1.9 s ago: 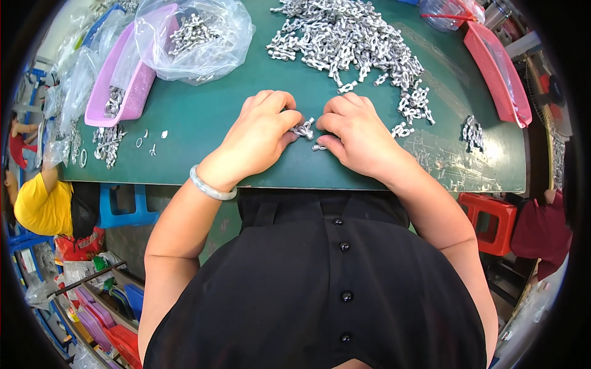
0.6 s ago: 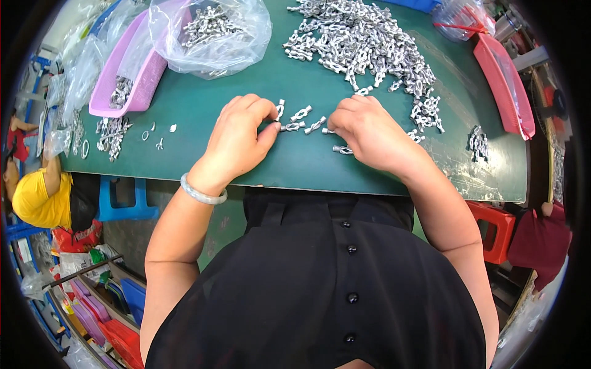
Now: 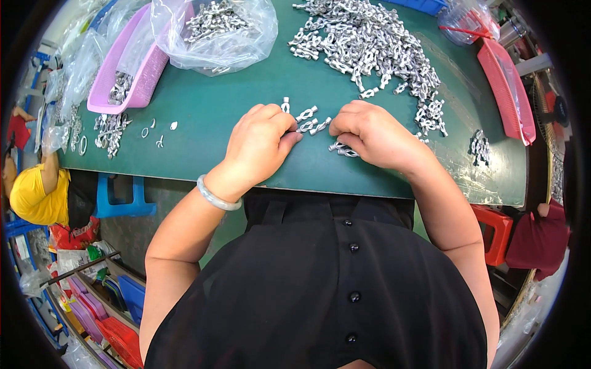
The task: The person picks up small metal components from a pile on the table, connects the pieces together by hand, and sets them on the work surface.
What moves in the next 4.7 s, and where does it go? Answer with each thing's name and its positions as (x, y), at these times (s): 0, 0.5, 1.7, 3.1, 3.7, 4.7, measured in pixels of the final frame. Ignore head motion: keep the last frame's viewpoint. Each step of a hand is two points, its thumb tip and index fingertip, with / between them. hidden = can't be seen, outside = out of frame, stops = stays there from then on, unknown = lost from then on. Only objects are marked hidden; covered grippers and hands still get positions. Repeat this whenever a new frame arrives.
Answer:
bunch of silver metal links: (307, 120) (315, 119) (302, 116) (316, 118) (312, 119) (364, 145)
left hand: (293, 135)/(290, 130) (310, 138)/(310, 130) (286, 113)/(287, 104) (302, 122)/(301, 115) (297, 124)/(299, 118) (348, 142)/(368, 128)
right hand: (343, 138)/(338, 132) (360, 137)/(355, 132) (347, 150)/(333, 131) (342, 144)/(343, 139) (344, 147)/(342, 142) (368, 148)/(376, 135)

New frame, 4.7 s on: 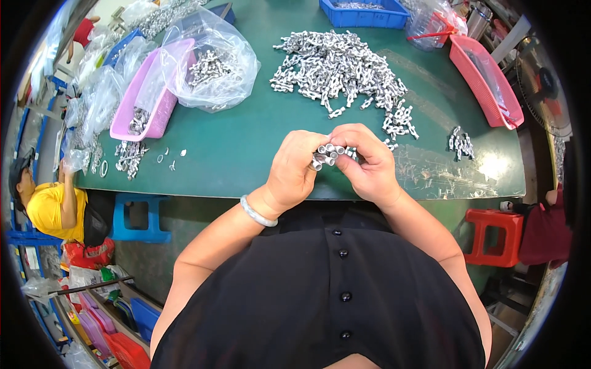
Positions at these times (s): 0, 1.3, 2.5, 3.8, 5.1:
bunch of silver metal links: (328, 154) (379, 139) (434, 157) (449, 171) (435, 164)
left hand: (317, 154)/(326, 139) (378, 139)/(387, 130) (428, 155)/(447, 147) (443, 172)/(475, 144) (440, 177)/(440, 129)
right hand: (333, 156)/(335, 144) (388, 151)/(394, 140) (437, 164)/(446, 156) (443, 171)/(456, 161) (430, 170)/(440, 160)

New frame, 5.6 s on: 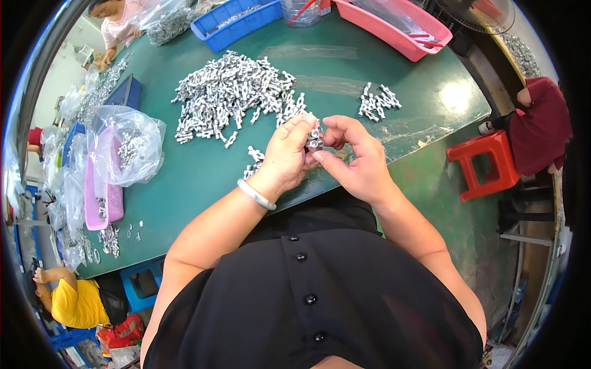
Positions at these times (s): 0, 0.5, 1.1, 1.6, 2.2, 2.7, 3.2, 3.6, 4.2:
bunch of silver metal links: (314, 139) (302, 147) (310, 150) (314, 157) (315, 162) (308, 151) (308, 148) (309, 150) (296, 150)
left hand: (308, 115)/(315, 127) (301, 118)/(312, 135) (313, 130)/(318, 141) (312, 129)/(323, 145) (314, 129)/(320, 147) (303, 125)/(317, 125) (300, 130)/(317, 127) (300, 134)/(316, 130) (287, 134)/(300, 134)
right hand: (320, 152)/(326, 124) (320, 155)/(319, 130) (324, 146)/(314, 136) (328, 149)/(322, 141) (370, 108)/(370, 98) (320, 178)/(323, 161) (309, 169)/(308, 161) (312, 163)/(313, 157) (328, 148)/(327, 140)

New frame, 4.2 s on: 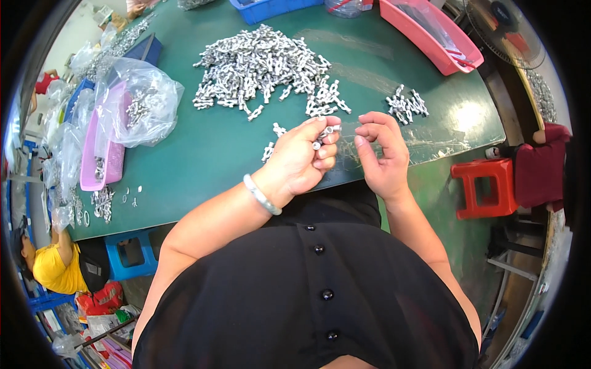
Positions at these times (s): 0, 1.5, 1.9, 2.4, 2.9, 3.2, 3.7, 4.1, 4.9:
bunch of silver metal links: (325, 136) (274, 157) (269, 163) (263, 162) (266, 157) (268, 154) (274, 161) (275, 167) (256, 149)
silver metal link: hidden (295, 151) (285, 156) (273, 163) (283, 160) (280, 165) (283, 161) (281, 167) (294, 157)
left hand: (319, 118)/(332, 121) (276, 164)/(266, 149) (271, 171)/(260, 155) (263, 171)/(258, 160) (257, 158)/(263, 153) (272, 156)/(279, 157) (279, 167)/(290, 161) (281, 171)/(290, 159) (248, 143)/(258, 141)
right hand: (357, 140)/(360, 132) (305, 154)/(302, 149) (295, 167)/(292, 157) (285, 164)/(282, 160) (296, 156)/(294, 152) (293, 158)/(289, 153) (294, 160)/(287, 154) (289, 169)/(282, 160) (299, 163)/(295, 151)

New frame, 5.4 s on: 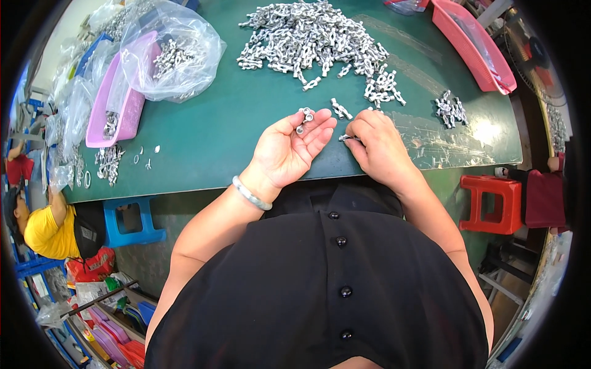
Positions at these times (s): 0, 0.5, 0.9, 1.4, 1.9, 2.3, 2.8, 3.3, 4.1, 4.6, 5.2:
bunch of silver metal links: (305, 119) (309, 110) (275, 101) (151, 57) hidden hidden hidden hidden hidden hidden hidden
silver metal link: (341, 109) (341, 109) (341, 109) (341, 109) (341, 109) (341, 109) (341, 109) (327, 111) (321, 107) (324, 113) (328, 114)
silver metal link: hidden hidden (347, 134) (347, 134) (347, 134) (348, 135) (316, 119) (306, 111) (312, 112) stops
silver metal link: (348, 137) (317, 121) (306, 128) hidden hidden hidden hidden hidden hidden hidden hidden
silver metal link: hidden hidden hidden hidden hidden (343, 101) (332, 103) (329, 111) (329, 108) (332, 111) (334, 111)
left hand: (297, 113)/(310, 111) (304, 108)/(313, 105) (270, 99)/(277, 96) (154, 52)/(157, 50) (261, 85)/(257, 74) (339, 140)/(336, 131) (309, 123)/(308, 112) (305, 118)/(302, 113) (318, 113)/(321, 105) (320, 115)/(322, 110) (323, 117)/(324, 105)
right hand: (350, 142)/(351, 135) (317, 134)/(325, 129) (323, 127)/(327, 123) outside (354, 112)/(356, 112) (353, 101)/(354, 101) (341, 105)/(344, 105) (335, 118)/(336, 109) (329, 117)/(328, 100) (335, 114)/(332, 106) (334, 116)/(334, 109)

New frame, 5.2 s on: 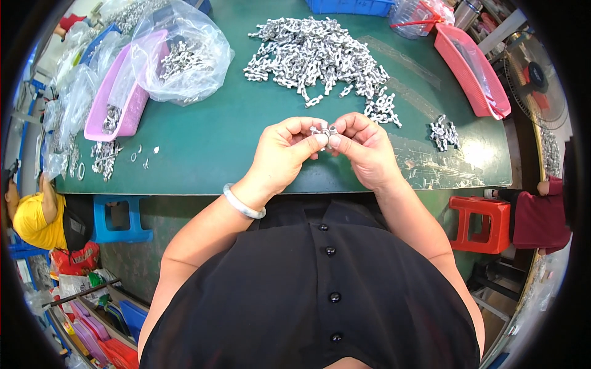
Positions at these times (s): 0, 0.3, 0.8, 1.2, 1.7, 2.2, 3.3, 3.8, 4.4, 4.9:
silver metal link: (331, 136) (372, 122) (421, 94) (377, 106) (355, 132) (337, 143) (329, 129) hidden hidden hidden
silver metal link: (318, 134) (322, 114) hidden hidden hidden hidden hidden hidden hidden hidden
silver metal link: (333, 132) (355, 134) (383, 113) (352, 122) (339, 135) (334, 143) (430, 133) hidden hidden hidden
pair of silver metal links: hidden hidden (366, 137) (366, 137) (366, 137) (366, 137) (366, 137) (364, 141) (342, 146) (335, 152)
left hand: (323, 137)/(325, 125) (322, 102)/(329, 102) (358, 56)/(365, 64) (340, 107)/(345, 110) (327, 128)/(337, 125) (326, 148)/(338, 135) (315, 129)/(329, 127) (212, 59)/(206, 45) (327, 156)/(325, 145) (332, 158)/(330, 148)
right hand: (333, 136)/(334, 129) (358, 132)/(359, 128) (387, 112)/(386, 109) (362, 121)/(356, 112) (344, 142)/(339, 129) (341, 148)/(338, 138) (421, 127)/(421, 118) (371, 145)/(364, 134) (341, 154)/(340, 147) (339, 156)/(332, 144)

